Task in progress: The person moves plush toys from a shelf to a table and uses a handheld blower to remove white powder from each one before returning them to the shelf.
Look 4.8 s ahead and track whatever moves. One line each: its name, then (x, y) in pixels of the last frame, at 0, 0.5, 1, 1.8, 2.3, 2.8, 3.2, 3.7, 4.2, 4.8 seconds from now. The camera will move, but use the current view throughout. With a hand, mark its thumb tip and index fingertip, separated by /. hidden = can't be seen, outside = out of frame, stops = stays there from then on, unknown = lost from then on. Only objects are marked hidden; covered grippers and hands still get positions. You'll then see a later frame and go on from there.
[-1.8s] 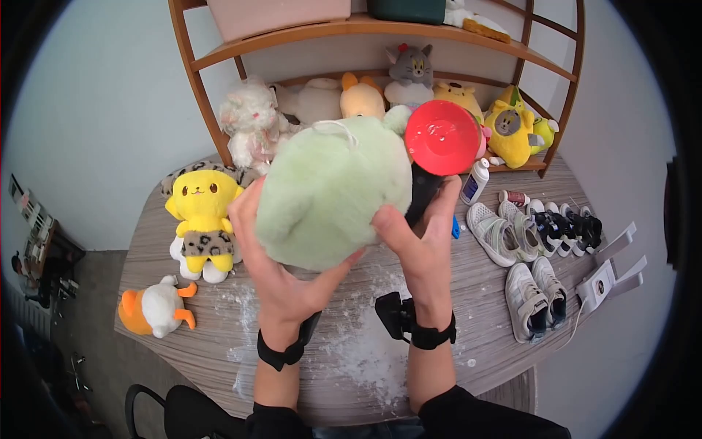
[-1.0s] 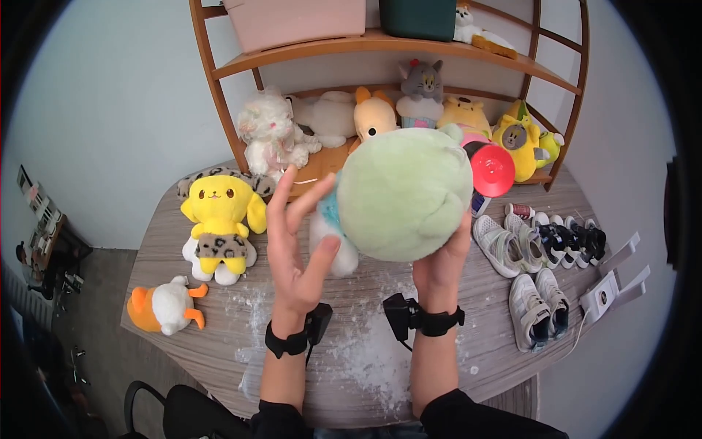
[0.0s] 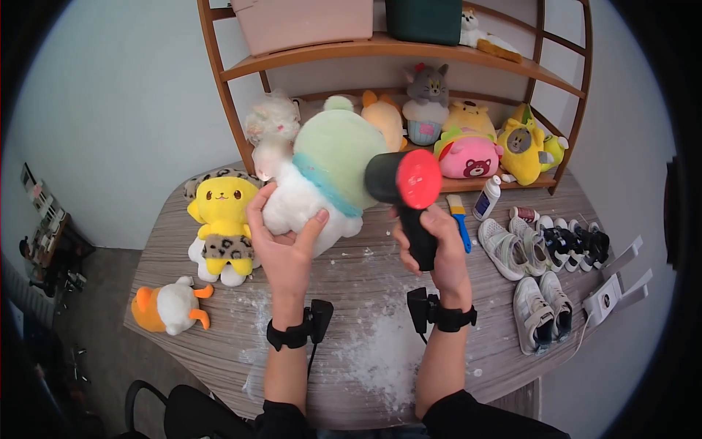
green-hooded white plush doll: (326, 176) (331, 188) (238, 186) (292, 180) (429, 189) (430, 116) (402, 128) (408, 134) stops
black and red handheld blower: (408, 198) (427, 189) (393, 222) (363, 239) (363, 240) (363, 240) (363, 240) (363, 240) (363, 240) (377, 230)
yellow plush dog with leopard hat: (225, 217) (225, 217) (225, 217) (225, 217) (225, 217) (225, 217) (225, 217) (222, 219) (199, 209) (250, 157)
left hand: (326, 215)/(282, 185) (316, 229)/(275, 192) (221, 208)/(193, 207) (252, 203)/(269, 188) (367, 231)/(349, 205) (323, 218)/(316, 201) (273, 208)/(269, 199) (224, 241)/(194, 243) (208, 231)/(193, 234) (283, 211)/(256, 194)
right hand: (428, 210)/(398, 209) (436, 198)/(416, 205) (393, 236)/(406, 228) (363, 251)/(379, 219) (410, 201)/(431, 189) (416, 145)/(459, 125) (396, 152)/(428, 138) (445, 184)/(441, 183) (375, 235)/(387, 224) (375, 231)/(380, 237)

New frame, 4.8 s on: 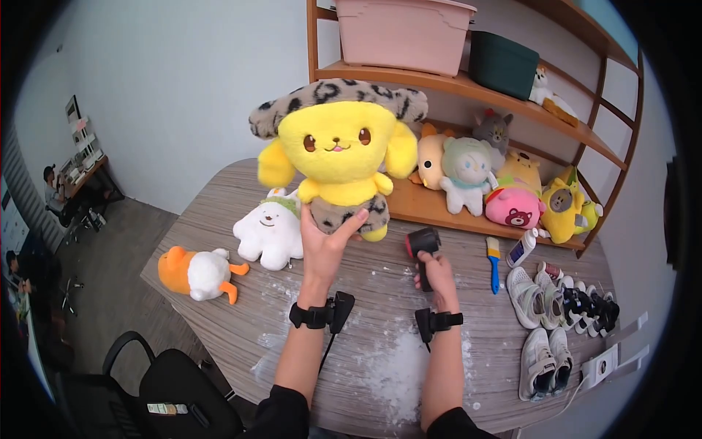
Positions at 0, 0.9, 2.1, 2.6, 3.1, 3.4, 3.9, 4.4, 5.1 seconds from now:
black and red handheld blower: (423, 252) (463, 206) (418, 218) (480, 212) (465, 209) (462, 209) (450, 213) (428, 219) (400, 240)
yellow plush dog with leopard hat: (339, 156) (365, 167) (407, 166) (421, 179) (388, 164) (384, 167) (384, 165) (369, 154) (354, 145)
left hand: (364, 212)/(338, 190) (387, 224)/(357, 198) (399, 236)/(384, 204) (387, 238)/(379, 201) (390, 226)/(367, 193) (376, 221)/(362, 197) (357, 206)/(366, 196) (389, 223)/(364, 194) (375, 223)/(346, 187)
right hand: (422, 253)/(424, 260) (468, 222)/(466, 213) (428, 241)/(427, 222) (486, 236)/(468, 217) (480, 230)/(458, 217) (475, 230)/(453, 215) (466, 235)/(442, 216) (443, 242)/(426, 223) (423, 258)/(410, 244)

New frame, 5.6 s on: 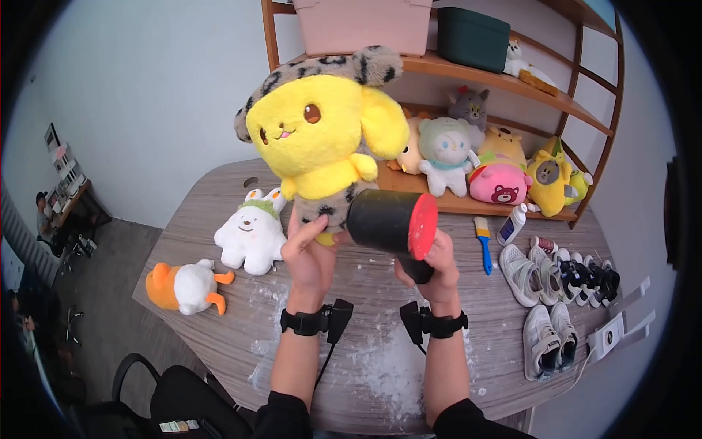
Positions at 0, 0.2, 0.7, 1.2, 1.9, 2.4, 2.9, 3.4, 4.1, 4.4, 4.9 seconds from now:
black and red handheld blower: (395, 227) (405, 221) (388, 243) (373, 239) (411, 210) (395, 227) (381, 227) (452, 197) (401, 214) (398, 225) (399, 223)
yellow plush dog with leopard hat: (318, 137) (312, 150) (326, 167) (308, 160) (328, 172) (341, 172) (361, 168) (364, 182) (295, 158) (277, 166) (314, 159)
left hand: (316, 218)/(313, 185) (294, 229)/(307, 200) (327, 225)/(326, 192) (318, 204)/(328, 186) (363, 235)/(356, 202) (376, 242)/(365, 211) (378, 249)/(364, 214) (366, 253)/(358, 216) (305, 200)/(316, 184) (286, 195)/(309, 178) (331, 203)/(338, 184)
right hand: (428, 246)/(398, 235) (434, 243)/(405, 231) (421, 257)/(395, 242) (405, 254)/(383, 237) (433, 230)/(408, 215) (407, 252)/(404, 229) (395, 252)/(396, 225) (462, 224)/(439, 206) (423, 235)/(404, 222) (422, 241)/(405, 228) (422, 242)/(411, 228)

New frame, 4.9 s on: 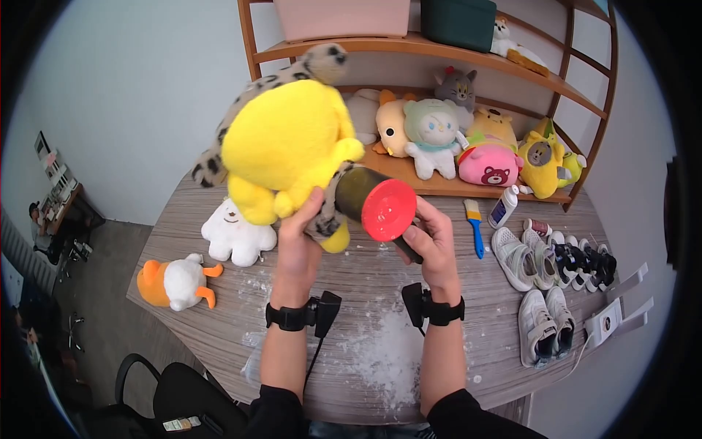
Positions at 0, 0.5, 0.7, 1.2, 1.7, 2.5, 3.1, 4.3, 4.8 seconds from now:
black and red handheld blower: (378, 207) (378, 205) (371, 210) (370, 219) (373, 209) (387, 203) (389, 210) (395, 203) (371, 227)
yellow plush dog with leopard hat: (288, 145) (281, 151) (266, 155) (280, 160) (290, 158) (277, 158) (268, 155) (275, 169) (260, 183)
left hand: (307, 189)/(315, 170) (306, 190)/(315, 169) (295, 187)/(308, 165) (301, 189)/(314, 169) (314, 193)/(331, 175) (324, 193)/(315, 175) (311, 196)/(308, 174) (308, 194)/(304, 168) (272, 188)/(279, 163)
right hand: (403, 226)/(392, 212) (402, 226)/(389, 211) (398, 231)/(386, 215) (397, 237)/(384, 221) (398, 230)/(380, 209) (414, 221)/(391, 201) (411, 229)/(404, 217) (415, 220)/(394, 206) (399, 236)/(386, 227)

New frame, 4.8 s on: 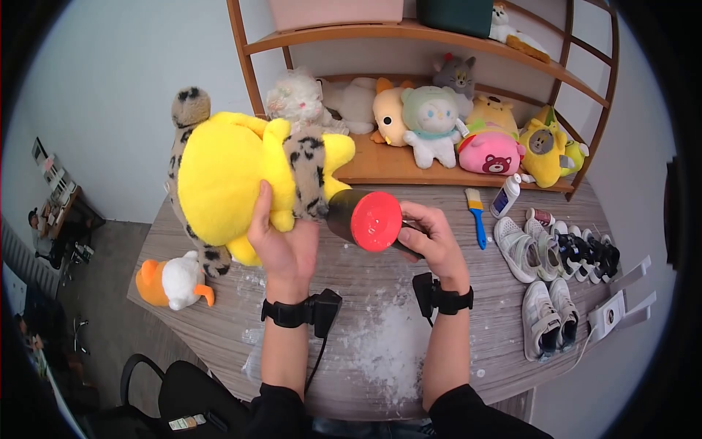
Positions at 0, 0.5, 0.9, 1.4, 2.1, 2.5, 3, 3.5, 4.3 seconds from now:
black and red handheld blower: (369, 221) (404, 197) (387, 213) (369, 225) (397, 198) (437, 170) (428, 172) (405, 190) (353, 249)
yellow plush dog with leopard hat: (250, 178) (273, 162) (269, 171) (289, 159) (321, 154) (352, 158) (327, 154) (306, 146) (272, 142)
left hand: (262, 183)/(270, 156) (264, 215)/(278, 172) (265, 208)/(269, 181) (268, 186)/(276, 163) (337, 211)/(318, 165) (346, 215)/(328, 165) (306, 212)/(303, 169) (278, 200)/(291, 175) (310, 188)/(264, 159)
right hand: (398, 229)/(384, 220) (438, 216)/(404, 203) (420, 230)/(393, 218) (396, 243)/(377, 221) (425, 223)/(401, 204) (452, 204)/(427, 179) (456, 199)/(421, 184) (436, 215)/(402, 199) (386, 256)/(377, 242)

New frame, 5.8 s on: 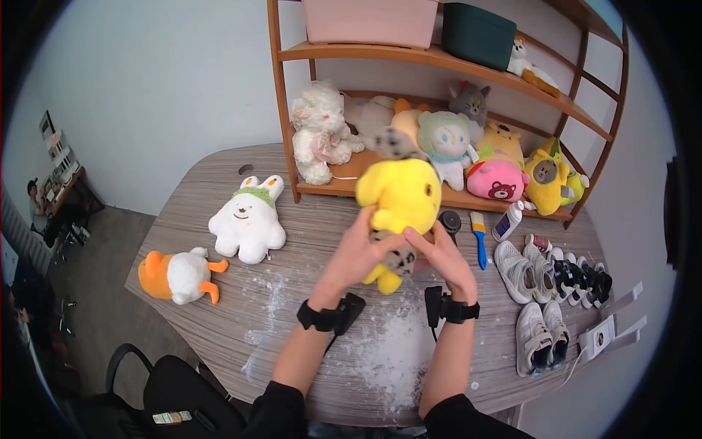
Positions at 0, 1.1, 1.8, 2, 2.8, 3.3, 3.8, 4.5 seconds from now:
black and red handheld blower: (450, 224) (450, 224) (447, 237) (446, 233) (441, 191) (439, 188) (426, 190) (389, 203)
yellow plush dog with leopard hat: (397, 209) (371, 120) (385, 119) stops
white plush with carrot bunny ears: (248, 221) (248, 221) (247, 218) (260, 214) (342, 161) (352, 164) (351, 164) (323, 151)
left hand: (397, 236)/(383, 208) (230, 209)/(220, 209) (251, 233)/(217, 244) (257, 230)/(241, 234) (333, 209)/(321, 182) (360, 214)/(350, 185) (360, 212)/(345, 183) (338, 205)/(332, 180)
right hand: (410, 229)/(416, 219) (354, 143)/(389, 136) (446, 247)/(463, 242) (436, 252)/(457, 242) (455, 205)/(438, 196) (447, 207)/(431, 193) (447, 205)/(425, 196) (409, 216)/(395, 210)

